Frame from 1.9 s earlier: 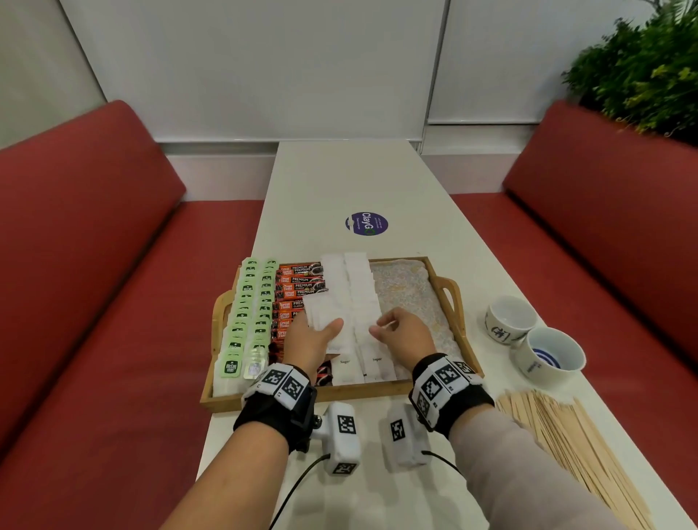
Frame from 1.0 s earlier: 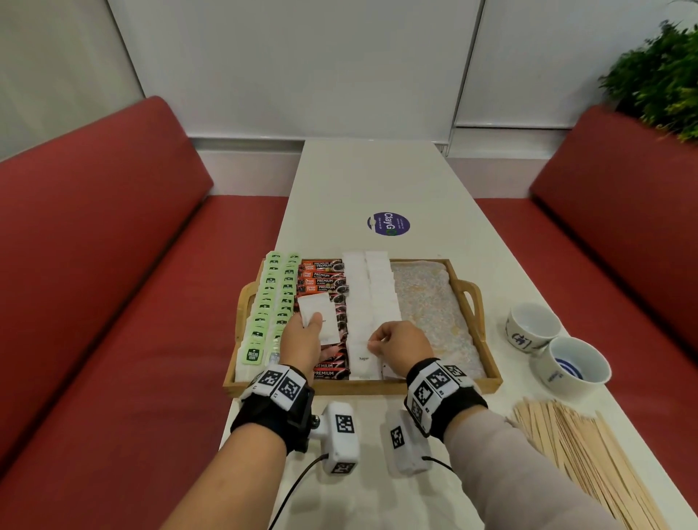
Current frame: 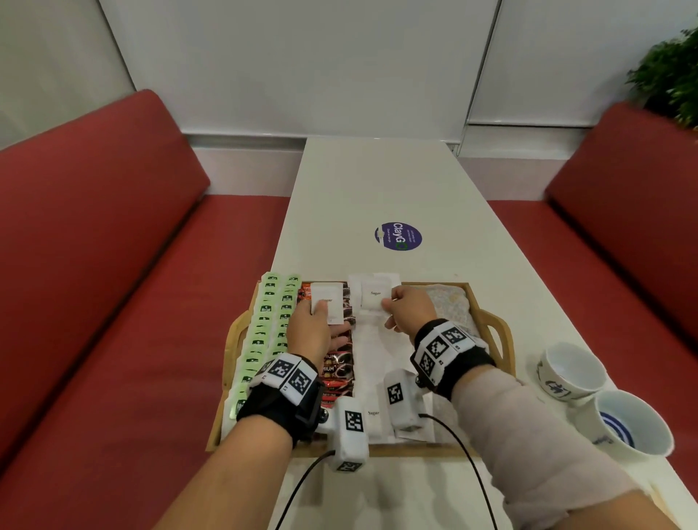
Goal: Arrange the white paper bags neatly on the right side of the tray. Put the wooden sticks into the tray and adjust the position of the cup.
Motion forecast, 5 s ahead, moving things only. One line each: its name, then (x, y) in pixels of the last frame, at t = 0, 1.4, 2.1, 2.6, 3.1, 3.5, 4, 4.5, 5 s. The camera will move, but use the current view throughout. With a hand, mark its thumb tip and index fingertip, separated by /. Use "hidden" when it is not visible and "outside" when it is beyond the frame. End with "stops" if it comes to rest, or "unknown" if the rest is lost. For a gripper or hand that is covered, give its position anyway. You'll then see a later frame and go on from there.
white paper bag: (327, 301) (363, 302) stops
white paper bag: (375, 293) (391, 286) (391, 299) stops
left hand: (320, 301)/(329, 295) (336, 293)/(335, 291) (332, 302)/(331, 294) (346, 311)/(347, 302) (432, 394)/(434, 387) (516, 500)/(525, 511) outside outside (538, 527)/outside
right hand: (386, 304)/(391, 309) (397, 294)/(399, 300) (396, 308)/(406, 307) (399, 300)/(412, 307) (486, 375)/(498, 386) (626, 490)/(611, 498) outside outside outside/(550, 525)

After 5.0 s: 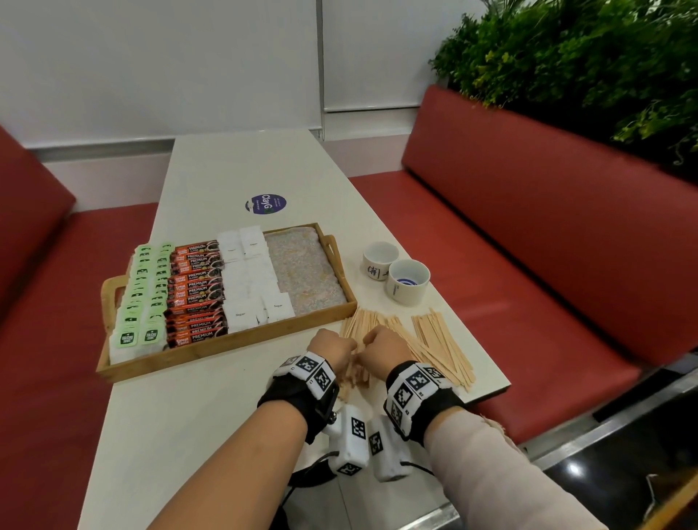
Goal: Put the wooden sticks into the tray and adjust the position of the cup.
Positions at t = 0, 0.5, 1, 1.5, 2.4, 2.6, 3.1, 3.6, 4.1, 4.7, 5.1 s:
bundle of wooden sticks: (361, 340) (361, 331) (352, 329) (336, 328) (320, 302) (302, 302) (276, 303) (271, 319) (268, 324) (271, 327) (269, 320)
left hand: (353, 343)/(348, 351) (368, 350)/(330, 328) (337, 341)/(329, 325) (329, 354)/(321, 347) (325, 329)/(331, 316) (314, 332)/(319, 313) (295, 316)/(294, 296) (293, 318)/(291, 305) (285, 318)/(289, 313) (296, 331)/(291, 322) (296, 326)/(292, 325)
right hand: (362, 355)/(365, 344) (374, 347)/(372, 335) (374, 347)/(370, 334) (371, 341)/(370, 336) (307, 288)/(335, 278) (273, 288)/(304, 254) (254, 301)/(255, 276) (248, 280)/(237, 277) (244, 288)/(233, 289) (246, 293)/(232, 295) (244, 280)/(242, 281)

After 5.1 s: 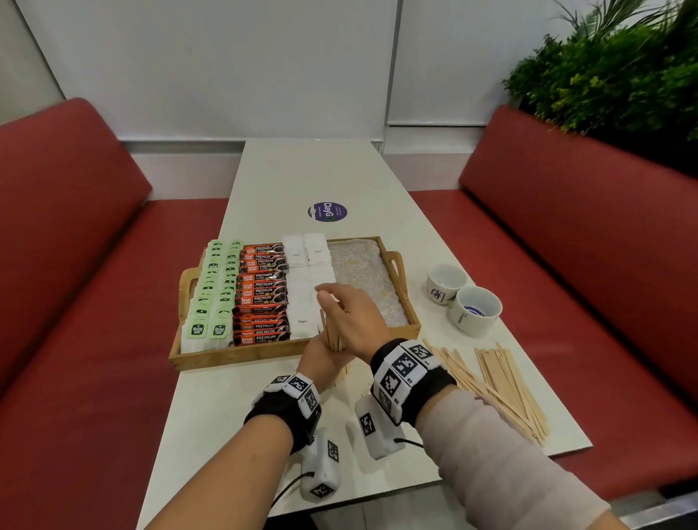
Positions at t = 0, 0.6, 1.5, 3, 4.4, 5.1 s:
bundle of wooden sticks: (333, 332) (332, 255) (350, 255) (352, 269) (356, 276) (356, 278)
left hand: (358, 342)/(354, 340) (359, 266)/(356, 267) (334, 262)/(337, 265) (341, 273)/(341, 283) (345, 269)/(349, 270) (406, 312)/(404, 322)
right hand: (319, 290)/(314, 290) (332, 309)/(349, 276) (345, 281)/(348, 288) (346, 288)/(365, 290) (360, 273)/(369, 280) (462, 278)/(461, 279)

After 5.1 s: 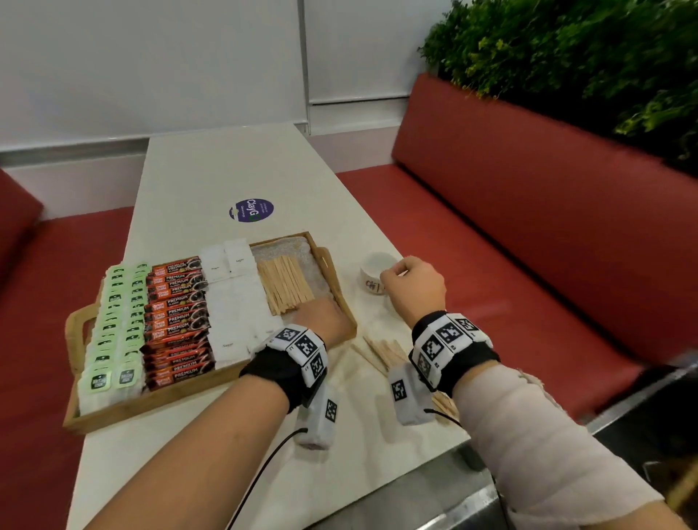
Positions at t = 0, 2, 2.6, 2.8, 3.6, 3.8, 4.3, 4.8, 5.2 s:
bundle of wooden sticks: (390, 356) (374, 365) (366, 378) (364, 379) (363, 376) (365, 382) (371, 388) (375, 397) (366, 375)
left hand: (340, 317)/(340, 326) (361, 387)/(345, 357) (344, 380)/(341, 364) (342, 387)/(341, 369) (356, 387)/(346, 373) (363, 404)/(346, 380) (345, 385)/(342, 388) (345, 396)/(349, 385) (350, 382)/(346, 373)
right hand: (389, 273)/(388, 274) (381, 378)/(380, 381) (377, 377)/(380, 380) (381, 373)/(379, 377) (413, 372)/(410, 374) (415, 373)/(412, 374) (414, 370)/(411, 371) (411, 374)/(410, 376) (397, 371)/(393, 379)

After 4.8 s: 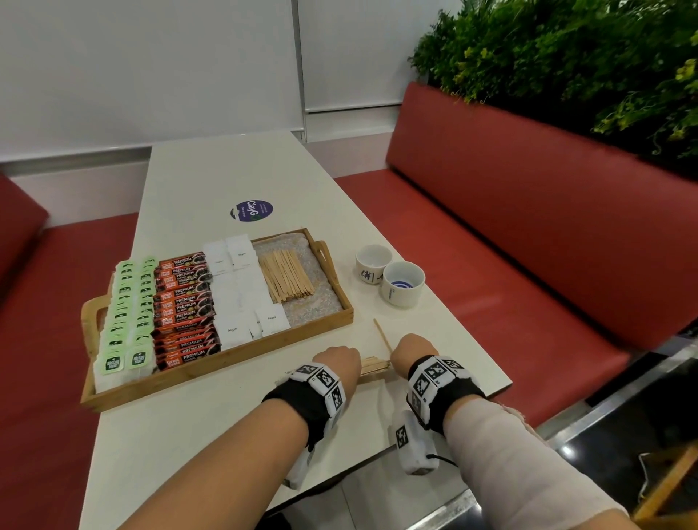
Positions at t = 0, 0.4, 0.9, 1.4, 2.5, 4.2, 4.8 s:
bundle of wooden sticks: (369, 368) (359, 347) (332, 336) (312, 338) (310, 331) (303, 357) (281, 274)
left hand: (342, 374)/(346, 366) (346, 360)/(342, 353) (355, 327)/(343, 342) (322, 336)/(316, 322) (322, 315)/(331, 315) (291, 332)/(294, 323) (306, 275)/(315, 277)
right hand: (402, 352)/(402, 355) (390, 349)/(386, 355) (347, 344)/(345, 356) (356, 373)/(359, 365) (330, 339)/(325, 348) (290, 308)/(278, 314) (297, 318)/(311, 288)

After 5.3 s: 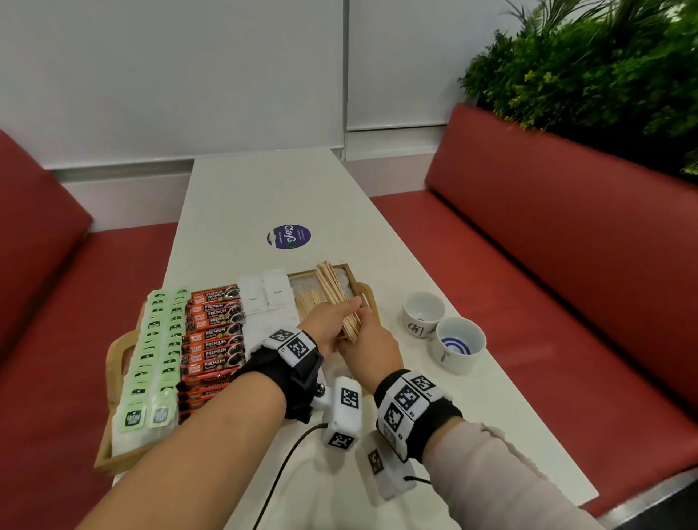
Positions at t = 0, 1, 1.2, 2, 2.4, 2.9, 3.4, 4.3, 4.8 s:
small white cup with black characters: (422, 314) (422, 314) (422, 314) (422, 314) (422, 314) (422, 313) (424, 310) (389, 281) (386, 278)
white cup with blue rings: (457, 343) (457, 343) (457, 343) (457, 343) (457, 343) (438, 348) (449, 339) (416, 325) (410, 321)
left hand: (362, 299)/(365, 312) (325, 312)/(340, 309) (326, 311)/(338, 310) (331, 307)/(334, 315) (328, 299)/(342, 298) (403, 306)/(415, 306) (400, 324)/(426, 330) (380, 302)/(383, 300) (378, 301)/(381, 298)
right hand: (343, 339)/(358, 305) (345, 329)/(350, 331) (341, 335)/(351, 332) (360, 323)/(359, 324) (365, 316)/(364, 318) (437, 314)/(447, 299) (447, 347)/(473, 321) (408, 335)/(433, 309) (400, 333)/(426, 307)

